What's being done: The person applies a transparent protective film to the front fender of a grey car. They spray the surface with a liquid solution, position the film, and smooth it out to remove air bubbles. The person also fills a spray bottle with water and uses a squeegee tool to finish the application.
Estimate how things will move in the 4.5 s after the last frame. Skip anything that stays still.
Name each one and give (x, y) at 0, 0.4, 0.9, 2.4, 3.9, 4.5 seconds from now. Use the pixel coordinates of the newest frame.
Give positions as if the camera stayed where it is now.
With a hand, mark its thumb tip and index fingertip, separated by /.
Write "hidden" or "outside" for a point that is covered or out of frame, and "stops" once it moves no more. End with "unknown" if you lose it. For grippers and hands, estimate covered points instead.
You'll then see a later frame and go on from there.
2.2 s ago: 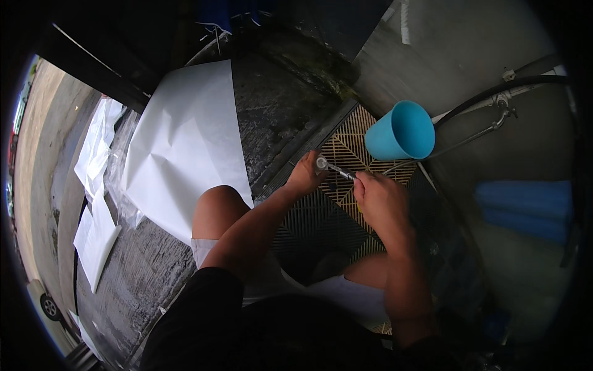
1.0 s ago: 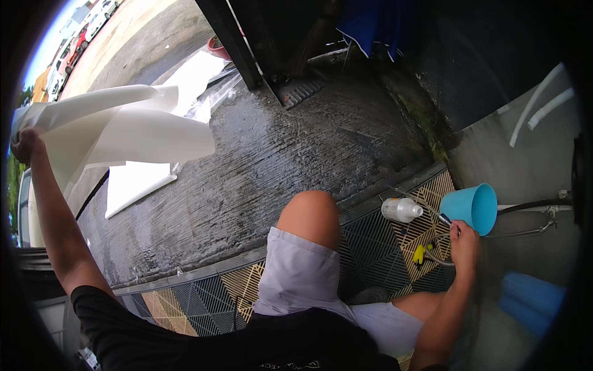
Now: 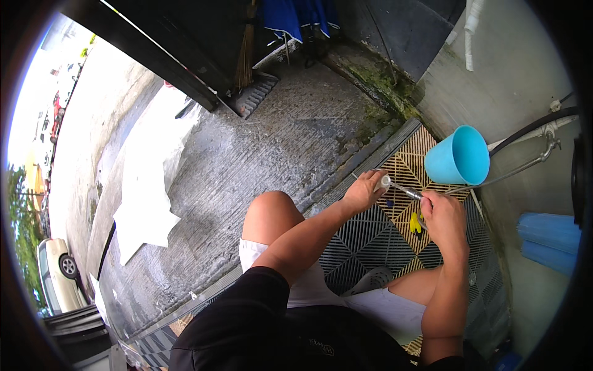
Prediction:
flexible metal hose: (412, 194) (415, 195) (471, 204) (472, 202) (422, 200) (446, 197)
left hand: (384, 192)/(385, 169) (386, 186)/(385, 169) (380, 185)/(382, 167) (379, 187)/(381, 170) (410, 159)/(404, 164) (404, 192)/(409, 203)
right hand: (424, 198)/(426, 197) (426, 200)/(428, 204) (416, 209)/(417, 208) (418, 207)/(420, 204) (433, 208)/(434, 200) (401, 205)/(406, 193)

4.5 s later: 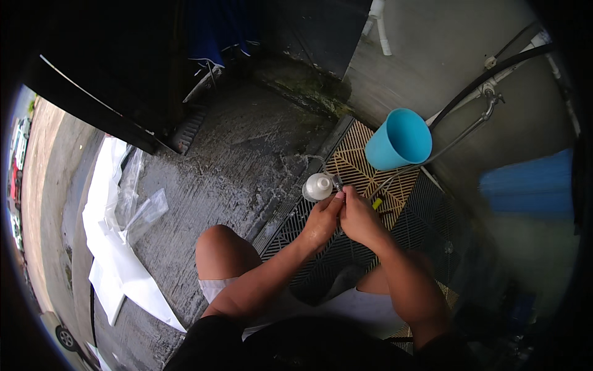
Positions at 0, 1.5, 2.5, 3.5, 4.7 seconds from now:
translucent white plastic bottle: (318, 186) (318, 186) (316, 185) (309, 183) (290, 170)
flexible metal hose: (385, 183) (313, 241) (359, 192) (384, 207) (392, 227)
left hand: (338, 192)/(349, 199) (305, 234)/(309, 233) (315, 182)/(318, 170) (319, 196)/(305, 171) (308, 178)/(290, 143)
right hand: (340, 204)/(342, 192) (314, 177)/(312, 180) (363, 197)/(361, 193) (437, 190)/(440, 187) (366, 216)/(358, 205)

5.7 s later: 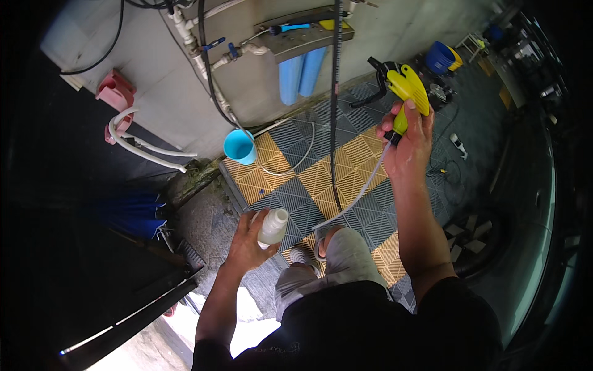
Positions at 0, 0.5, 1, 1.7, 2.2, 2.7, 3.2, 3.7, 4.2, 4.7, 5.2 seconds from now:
translucent white plastic bottle: (272, 229) (416, 226) (488, 198) (509, 120) (516, 98) (533, 97) (526, 81) (521, 85) (524, 96) stops
yellow trigger spray head: (406, 91) (545, 183) (551, 189) (527, 104) (527, 90) (545, 91) (540, 83) (536, 90) (532, 101) (532, 105) (536, 101)
left hand: (276, 246)/(267, 209) (404, 242)/(427, 209) (482, 209)/(493, 188) (511, 125)/(509, 117) (517, 106)/(517, 91) (528, 98)/(523, 99) (519, 76)/(520, 86) (513, 80)/(511, 87) (500, 81)/(499, 82) (521, 97)/(521, 99) (521, 91)/(522, 102)
right hand: (410, 103)/(412, 97) (546, 189)/(544, 187) (550, 192)/(549, 192) (519, 107)/(519, 107) (521, 90)/(522, 91) (540, 90)/(540, 90) (535, 80)/(535, 82) (531, 87)/(533, 91) (528, 103)/(531, 106) (529, 108)/(531, 113) (533, 103)/(533, 109)

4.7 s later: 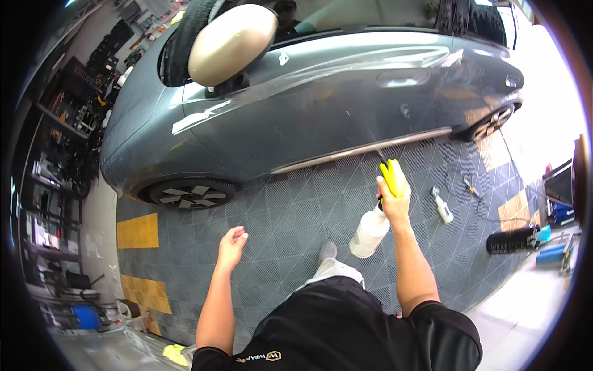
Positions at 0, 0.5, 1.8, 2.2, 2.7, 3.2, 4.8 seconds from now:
translucent white plastic bottle: (370, 233) (331, 230) (271, 222) (246, 204) (242, 202) (244, 208) (295, 224)
yellow trigger spray head: (392, 177) (371, 180) (276, 198) (257, 174) (261, 161) (234, 162) (285, 181)
transparent protective film: (320, 85) (320, 85) (307, 98) (314, 99) (315, 95) (318, 117) (306, 107)
left hand: (247, 238)/(243, 231) (326, 260)/(331, 224) (209, 101)/(208, 99) (208, 104)/(209, 103) (194, 108)/(196, 106) (221, 161)/(222, 156) (226, 158)/(225, 154)
right hand: (377, 182)/(386, 166) (350, 183)/(365, 163) (264, 198)/(272, 197) (244, 178)/(250, 173) (246, 170)/(252, 165) (223, 172)/(233, 165) (276, 194)/(280, 188)

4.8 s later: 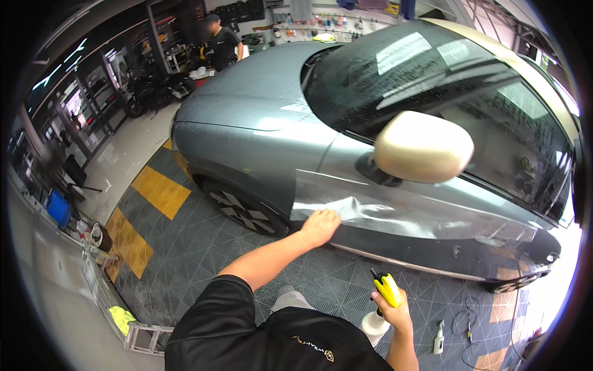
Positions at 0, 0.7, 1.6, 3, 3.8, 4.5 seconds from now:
translucent white plastic bottle: (374, 327) (326, 294) (336, 323) hidden hidden (337, 309)
yellow trigger spray head: (387, 289) (367, 294) (335, 315) hidden hidden hidden
transparent protective film: (408, 211) (402, 200) (402, 193) (422, 199) (425, 202) (424, 204)
left hand: (335, 226)/(336, 222) (362, 154)/(364, 153) (326, 162)/(329, 161) (342, 163)/(345, 162) (342, 172)/(345, 169) (345, 165)/(347, 163)
right hand: (374, 296)/(378, 292) (345, 289)/(363, 281) (335, 318)/(340, 318) (360, 201)/(375, 185) (365, 202)/(379, 189) (371, 205)/(391, 188)

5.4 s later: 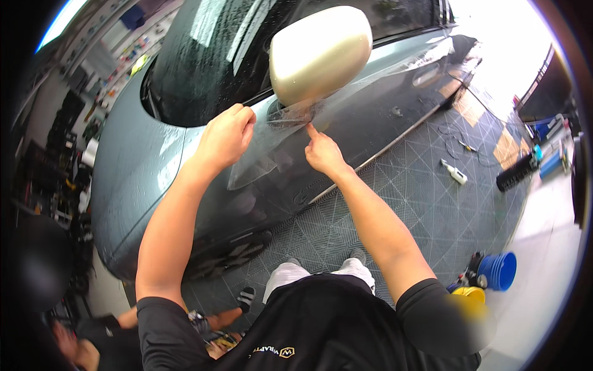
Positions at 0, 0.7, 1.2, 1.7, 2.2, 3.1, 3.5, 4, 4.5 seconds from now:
transparent protective film: (347, 102) (327, 118) (334, 121) (338, 111) (350, 100) (361, 103) (353, 105) (363, 119) (356, 120)
left hand: (251, 124)/(251, 123) (262, 124)/(262, 121) (252, 106)/(252, 105) (273, 145)/(273, 142) (248, 127)/(247, 124) (257, 133)/(257, 131) (235, 144)/(233, 141) (297, 185)/(296, 182) (302, 152)/(299, 148)
right hand: (311, 148)/(311, 122) (283, 148)/(286, 124) (286, 140)/(294, 113) (313, 172)/(311, 150) (300, 167)/(291, 142) (408, 280)/(406, 284) (409, 259)/(409, 257) (423, 276)/(425, 278) (401, 287)/(403, 286)

